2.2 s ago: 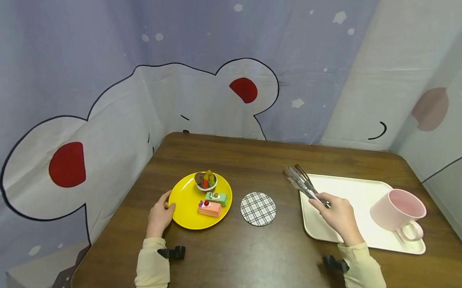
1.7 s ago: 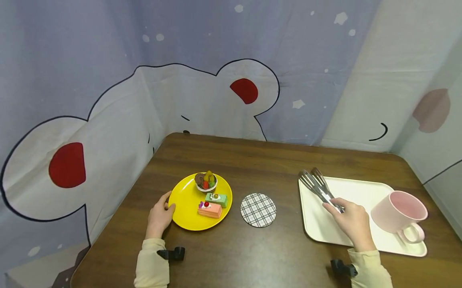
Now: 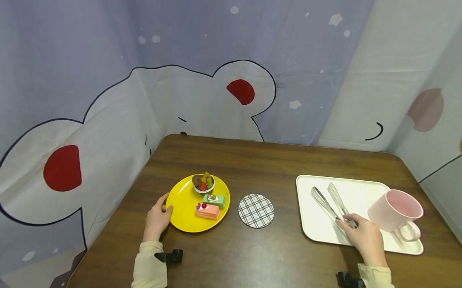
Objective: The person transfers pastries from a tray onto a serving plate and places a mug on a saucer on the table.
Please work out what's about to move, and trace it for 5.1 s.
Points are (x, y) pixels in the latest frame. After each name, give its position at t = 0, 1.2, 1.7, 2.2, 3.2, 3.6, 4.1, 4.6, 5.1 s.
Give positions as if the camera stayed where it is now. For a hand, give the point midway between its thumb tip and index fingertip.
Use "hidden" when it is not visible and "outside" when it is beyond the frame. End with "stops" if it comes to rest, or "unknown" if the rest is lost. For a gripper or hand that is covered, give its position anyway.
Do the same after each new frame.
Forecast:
pink mug: (396, 211) (396, 211) (396, 211) (396, 211) (395, 211) (395, 210) (390, 210) (382, 208) (380, 204)
right hand: (337, 218) (354, 214) (390, 220) (417, 215) (411, 224) (400, 223) (388, 226) (382, 224) (380, 221)

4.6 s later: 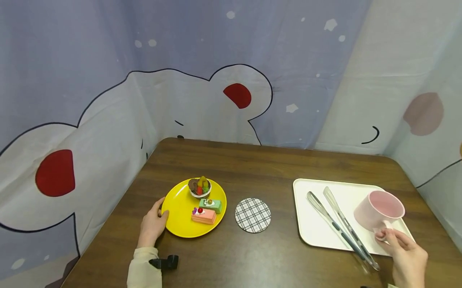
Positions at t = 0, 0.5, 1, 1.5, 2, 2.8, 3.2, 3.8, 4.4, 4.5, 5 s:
pink mug: (379, 211) (376, 208) (370, 201) (355, 194) (341, 185) (306, 179) (288, 178) (267, 184) (255, 194) (253, 199) (255, 201)
right hand: (379, 228) (377, 225) (372, 217) (359, 211) (346, 201) (315, 194) (296, 191) (276, 196) (267, 204) (266, 206) (266, 211)

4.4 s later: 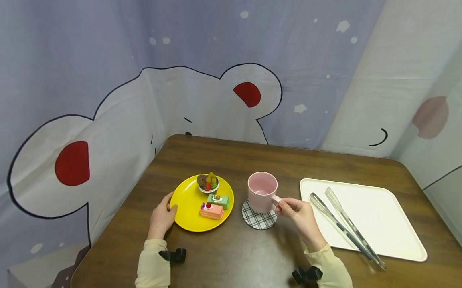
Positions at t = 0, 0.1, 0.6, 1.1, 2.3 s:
right hand: (274, 202) (273, 204) (273, 209) stops

